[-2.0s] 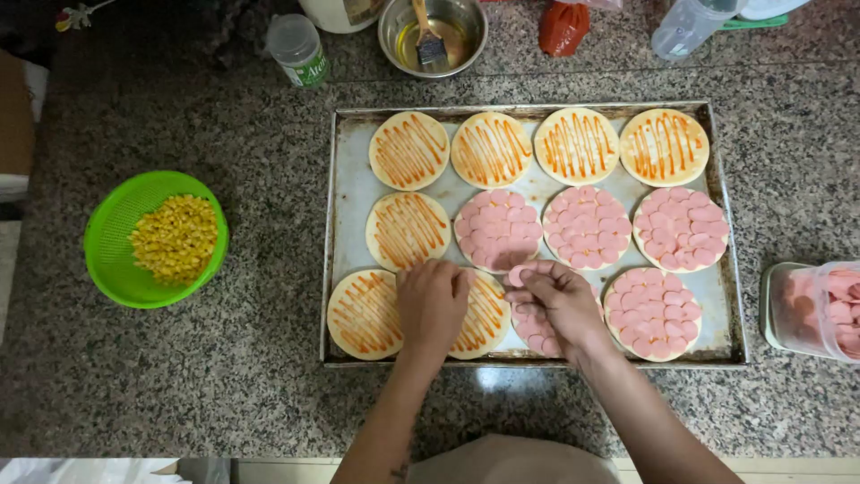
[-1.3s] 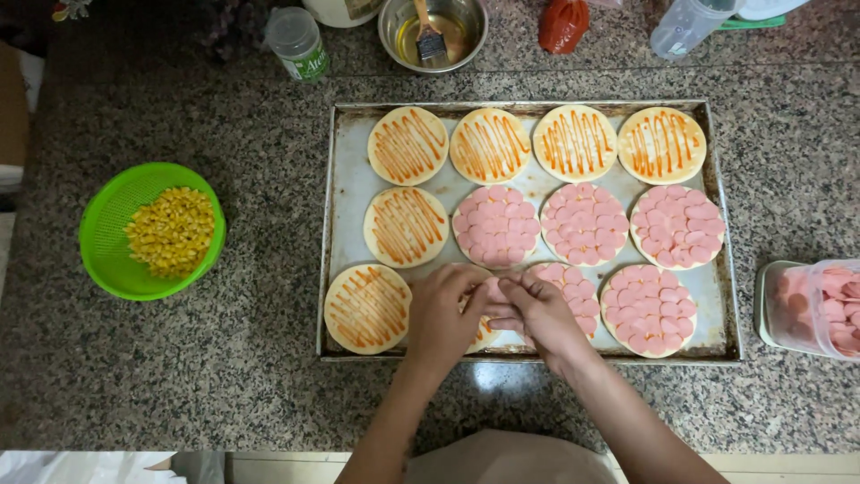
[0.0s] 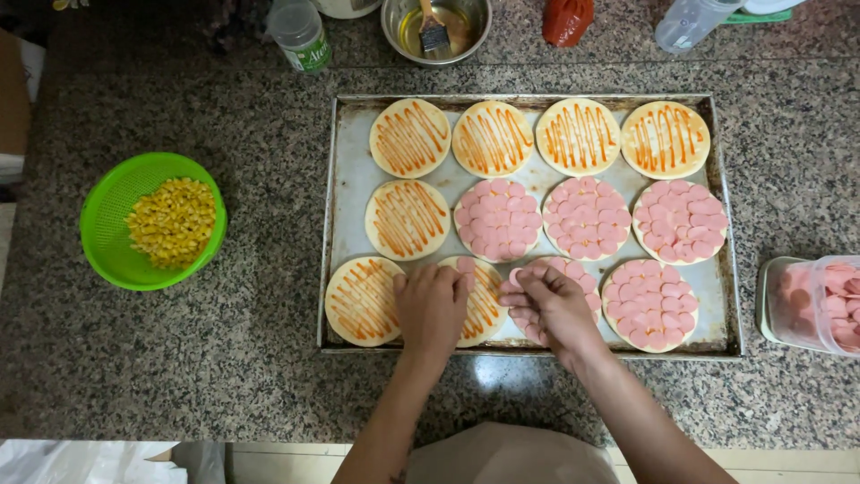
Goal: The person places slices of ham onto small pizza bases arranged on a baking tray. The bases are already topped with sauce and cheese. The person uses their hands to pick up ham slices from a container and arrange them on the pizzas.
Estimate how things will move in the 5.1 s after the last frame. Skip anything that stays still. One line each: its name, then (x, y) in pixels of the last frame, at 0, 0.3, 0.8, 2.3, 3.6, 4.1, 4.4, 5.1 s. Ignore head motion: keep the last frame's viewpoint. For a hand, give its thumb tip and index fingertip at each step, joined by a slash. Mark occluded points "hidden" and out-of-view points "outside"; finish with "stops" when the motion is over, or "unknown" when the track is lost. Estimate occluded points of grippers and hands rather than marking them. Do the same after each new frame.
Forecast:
small stack of ham slices: (517, 278) (496, 288) hidden hidden hidden hidden hidden hidden
left hand: (465, 281)/(455, 286) (483, 282)/(472, 280) (464, 297)/(460, 297) (713, 353)/(704, 346) outside/(845, 348) outside/(847, 348) (855, 367)/(841, 344) outside/(857, 343)
right hand: (517, 271)/(516, 275) (503, 286)/(493, 284) (520, 282)/(507, 281) (721, 263)/(686, 264) (811, 323)/(799, 299) (842, 331)/(829, 317) outside/(840, 306) outside

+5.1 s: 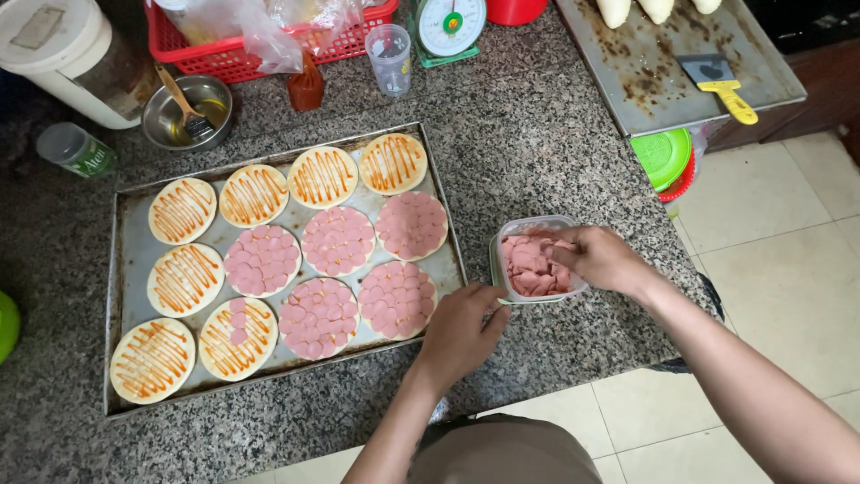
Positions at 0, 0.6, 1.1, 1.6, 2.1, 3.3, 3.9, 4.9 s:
handful of ham slices: (551, 253) (554, 265) (405, 296) (279, 337) (267, 353) (266, 354) (271, 362) (263, 349)
left hand: (505, 304)/(506, 290) (499, 290)/(504, 276) (381, 314)/(386, 305) (224, 348)/(236, 337) (187, 364)/(192, 365) (228, 351)/(223, 355) (224, 354)/(225, 351) (239, 371)/(230, 377)
right hand: (550, 268)/(541, 256) (553, 229)/(523, 234) (403, 288)/(389, 276) (269, 332)/(276, 344) (248, 332)/(253, 338) (256, 323)/(266, 327) (254, 349)/(255, 347) (255, 318)/(250, 341)

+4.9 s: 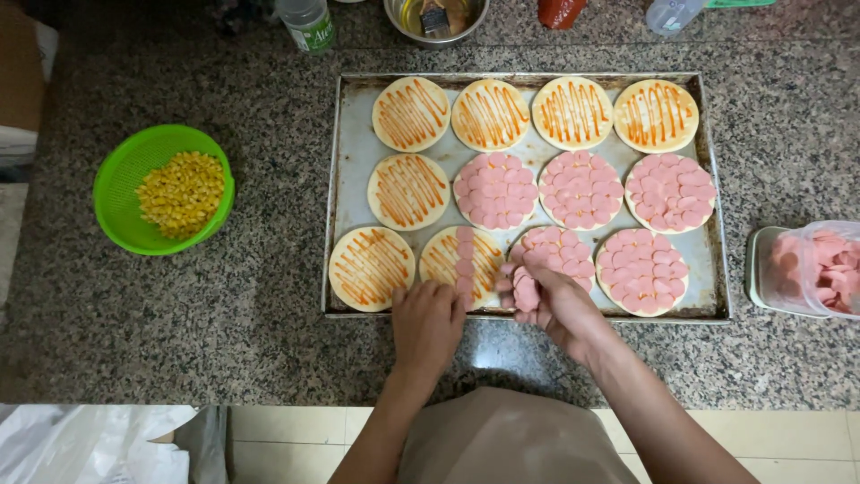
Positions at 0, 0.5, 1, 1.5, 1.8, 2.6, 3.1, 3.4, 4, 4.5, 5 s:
handful of ham slices: (525, 289) (502, 284) (502, 283) (511, 269) (515, 273) (495, 257) (489, 262) (495, 262) (491, 265) (490, 272) (489, 276)
left hand: (463, 300)/(452, 304) (504, 282)/(489, 273) (492, 276)/(488, 278) (450, 238)/(445, 239) (443, 234)/(436, 237) (474, 240)/(469, 239) (475, 259)/(472, 253) (415, 241)/(411, 238) (431, 246)/(421, 252) (474, 256)/(480, 244) (468, 258)/(468, 259)
right hand: (524, 255)/(507, 276) (508, 257)/(493, 261) (504, 258)/(492, 256) (509, 249)/(502, 248) (514, 247)/(504, 252) (496, 251)/(487, 234) (488, 248)/(480, 234) (501, 248)/(491, 241) (487, 259)/(484, 240) (498, 253)/(487, 248) (488, 253)/(480, 247)

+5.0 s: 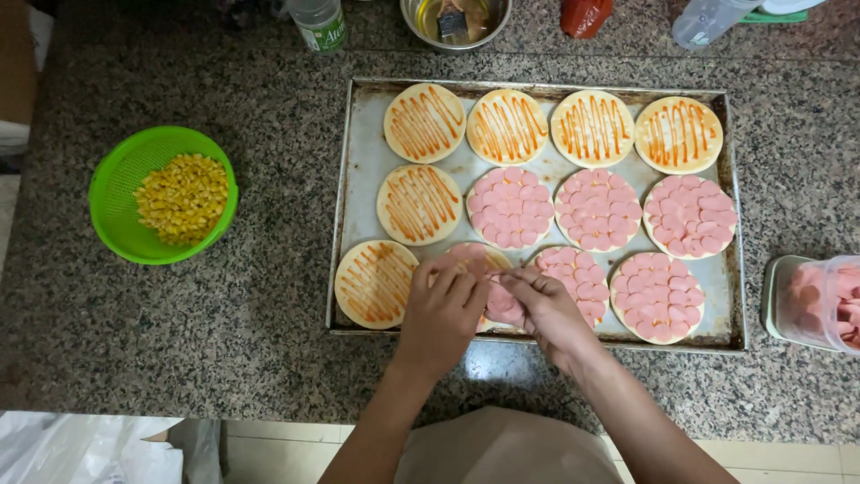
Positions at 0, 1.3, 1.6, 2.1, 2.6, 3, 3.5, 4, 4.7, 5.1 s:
left hand: (486, 286)/(484, 286) (439, 283)/(432, 285) (431, 276)/(426, 285) (470, 291)/(466, 283) (459, 297)/(455, 294) (442, 296)/(439, 297) (438, 292)/(429, 295) (449, 294)/(441, 298) (433, 302)/(431, 308) (446, 303)/(442, 315)
right hand: (503, 276)/(494, 268) (511, 280)/(507, 271) (510, 287)/(504, 276) (503, 280)/(492, 272) (501, 282)/(490, 273) (500, 288)/(492, 273) (496, 290)/(492, 279) (491, 297)/(485, 285) (503, 291)/(496, 287) (508, 299)/(497, 290)

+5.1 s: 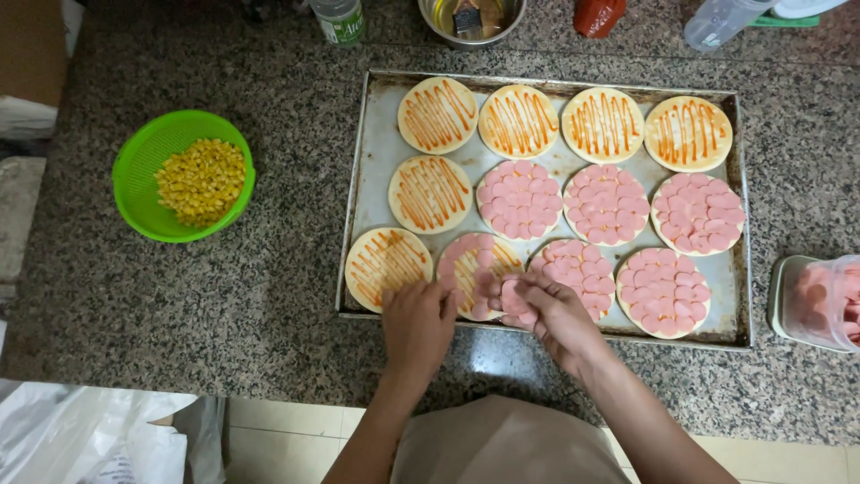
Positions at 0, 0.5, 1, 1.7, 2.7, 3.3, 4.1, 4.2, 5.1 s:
left hand: (454, 290)/(450, 302) (490, 295)/(485, 284) (447, 288)/(441, 292) (468, 305)/(455, 313) (506, 280)/(498, 281) (508, 278)/(498, 285) (501, 280)/(498, 278) (497, 284)/(496, 288) (509, 287)/(501, 283)
right hand: (515, 286)/(505, 279) (493, 294)/(488, 283) (514, 283)/(509, 273) (518, 302)/(507, 277) (499, 287)/(494, 273) (502, 274)/(495, 273) (517, 275)/(504, 265) (511, 271)/(498, 268) (514, 279)/(504, 274)

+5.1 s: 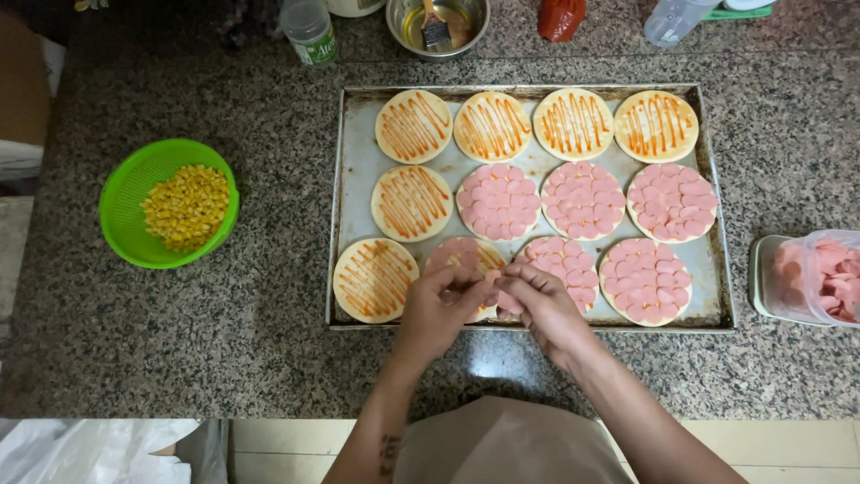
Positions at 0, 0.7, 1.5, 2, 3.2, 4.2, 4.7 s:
left hand: (492, 287)/(485, 284) (476, 279)/(476, 283) (475, 275)/(472, 283) (474, 276)/(475, 282) (473, 278)/(474, 278) (457, 256)/(446, 264) (455, 257)/(445, 258)
right hand: (498, 279)/(488, 275) (482, 275)/(476, 278) (493, 274)/(481, 272) (487, 276)/(481, 270) (491, 271)/(485, 285) (479, 280)/(462, 271) (482, 274)/(469, 266)

